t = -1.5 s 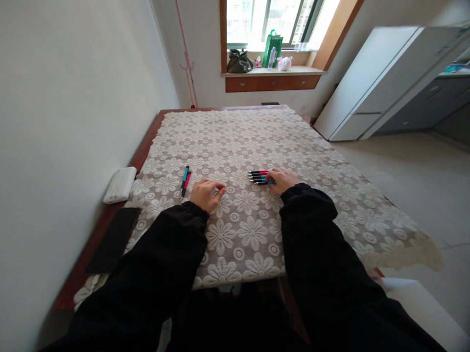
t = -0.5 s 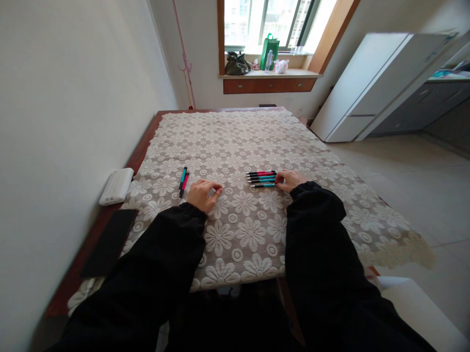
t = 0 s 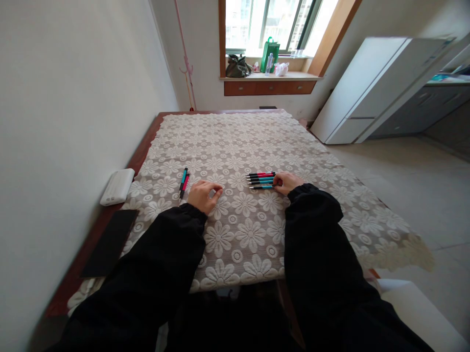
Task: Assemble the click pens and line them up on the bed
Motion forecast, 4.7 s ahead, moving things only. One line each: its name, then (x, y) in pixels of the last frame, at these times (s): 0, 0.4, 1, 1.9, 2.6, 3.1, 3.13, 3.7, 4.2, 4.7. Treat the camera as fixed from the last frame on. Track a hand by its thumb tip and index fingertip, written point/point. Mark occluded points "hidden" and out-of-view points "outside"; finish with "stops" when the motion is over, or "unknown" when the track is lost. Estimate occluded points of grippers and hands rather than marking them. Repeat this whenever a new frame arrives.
pink click pen: (185, 184) (185, 184) (185, 184) (185, 184) (185, 184) (185, 184) (185, 184) (185, 184) (186, 183) (206, 185)
left hand: (221, 191)/(222, 190) (221, 191)/(222, 190) (220, 190)/(222, 189) (220, 190)/(221, 190) (220, 191)/(221, 190) (219, 190)/(220, 189) (219, 189)/(219, 189) (190, 183)/(184, 178) (190, 182)/(188, 180) (209, 185)/(210, 184)
right hand: (277, 187)/(274, 185) (277, 186)/(275, 185) (274, 185)/(274, 185) (272, 184)/(273, 182) (272, 182)/(272, 182) (267, 183)/(266, 181) (267, 183)/(266, 181) (267, 182)/(267, 181) (264, 180)/(265, 178) (256, 179)/(255, 179)

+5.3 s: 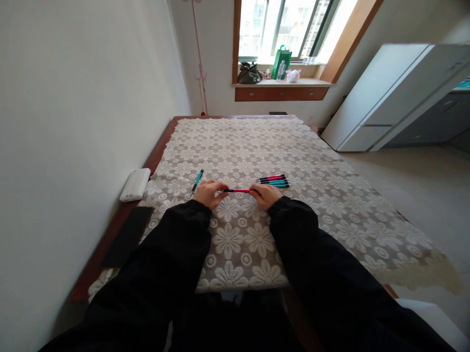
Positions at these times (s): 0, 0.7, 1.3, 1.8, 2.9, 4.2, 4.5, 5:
pink click pen: (239, 191) (240, 196) (240, 195) (242, 196) (246, 193) (246, 199) stops
left hand: (229, 195)/(229, 191) (228, 192)/(226, 200) (230, 192)/(229, 198) (232, 195)/(229, 199) (228, 193)/(232, 192) (224, 191)/(227, 189) (224, 191)/(226, 189) (231, 194)/(234, 193)

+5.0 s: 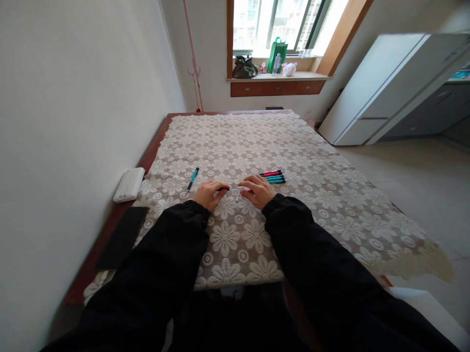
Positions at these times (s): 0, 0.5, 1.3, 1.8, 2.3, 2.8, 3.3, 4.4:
black pen grip section: (224, 189) (222, 189) (219, 189) (221, 192) (224, 213) hidden hidden hidden
left hand: (227, 191)/(230, 190) (222, 192)/(226, 188) (218, 192)/(223, 190) (221, 192)/(225, 191) (228, 200)/(225, 194) (235, 225)/(230, 215) (227, 195)/(225, 195) (227, 197)/(227, 198)
right hand: (241, 191)/(238, 187) (249, 185)/(247, 188) (251, 185)/(249, 188) (250, 186)/(247, 187) (252, 186)/(249, 188) (249, 187)/(246, 186) (240, 199)/(238, 199) (241, 201)/(239, 200)

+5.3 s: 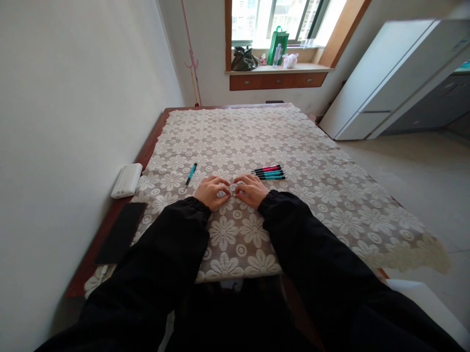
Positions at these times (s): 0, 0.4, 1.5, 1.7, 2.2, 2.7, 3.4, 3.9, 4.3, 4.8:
pink click pen: (238, 192) (238, 192) (245, 188) (243, 192) (244, 189) (246, 188) (246, 188) (244, 190) (245, 189) (247, 186)
left hand: (229, 195)/(229, 196) (229, 195)/(229, 195) (233, 198)/(234, 197) (232, 197)/(233, 197) (235, 201)/(238, 200) (232, 197)/(234, 196) (227, 196)/(228, 195) (230, 195)/(230, 196) stops
right hand: (236, 195)/(236, 195) (238, 193)/(236, 193) (243, 191)/(240, 190) (240, 192)/(238, 192) (240, 190)/(238, 191) (242, 189)/(241, 189) (241, 190)/(241, 188) (238, 192)/(238, 192) (244, 191)/(242, 191) (244, 185)/(242, 187)

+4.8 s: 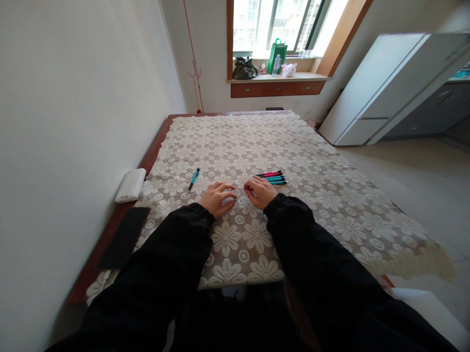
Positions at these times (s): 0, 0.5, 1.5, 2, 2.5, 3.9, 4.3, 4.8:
left hand: (234, 202)/(236, 199) (236, 202)/(237, 197) (239, 205)/(237, 199) (235, 205)/(242, 201) (238, 204)/(238, 203) (232, 192)/(231, 191) stops
right hand: (246, 190)/(245, 191) (245, 185)/(247, 185) (246, 183)/(248, 181) (246, 181)/(250, 181) (249, 178)/(253, 180) stops

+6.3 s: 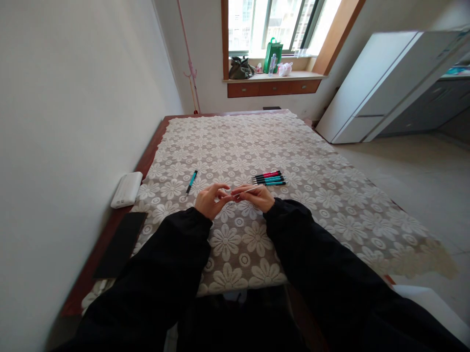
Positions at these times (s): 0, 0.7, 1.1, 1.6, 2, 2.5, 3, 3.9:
pink click pen: (250, 197) (250, 197) (250, 197) (250, 197) (246, 199) (241, 198) (242, 199) (238, 188)
thin pen ink refill: (246, 191) (254, 181) (253, 183) (252, 185) (252, 187) (250, 187) (257, 182) (257, 178)
left hand: (233, 198)/(229, 190) (234, 201)/(235, 199) (227, 207)/(237, 199) (233, 206)/(237, 200) (238, 213)/(247, 198) (237, 209)/(240, 200) (233, 200)/(235, 200) (228, 190)/(230, 188)
right hand: (241, 196)/(232, 194) (249, 180)/(248, 182) (249, 184)/(249, 186) (248, 187)/(247, 189) (247, 190)/(248, 192) (247, 189)/(246, 192) (251, 181)/(251, 183) (258, 175)/(255, 177)

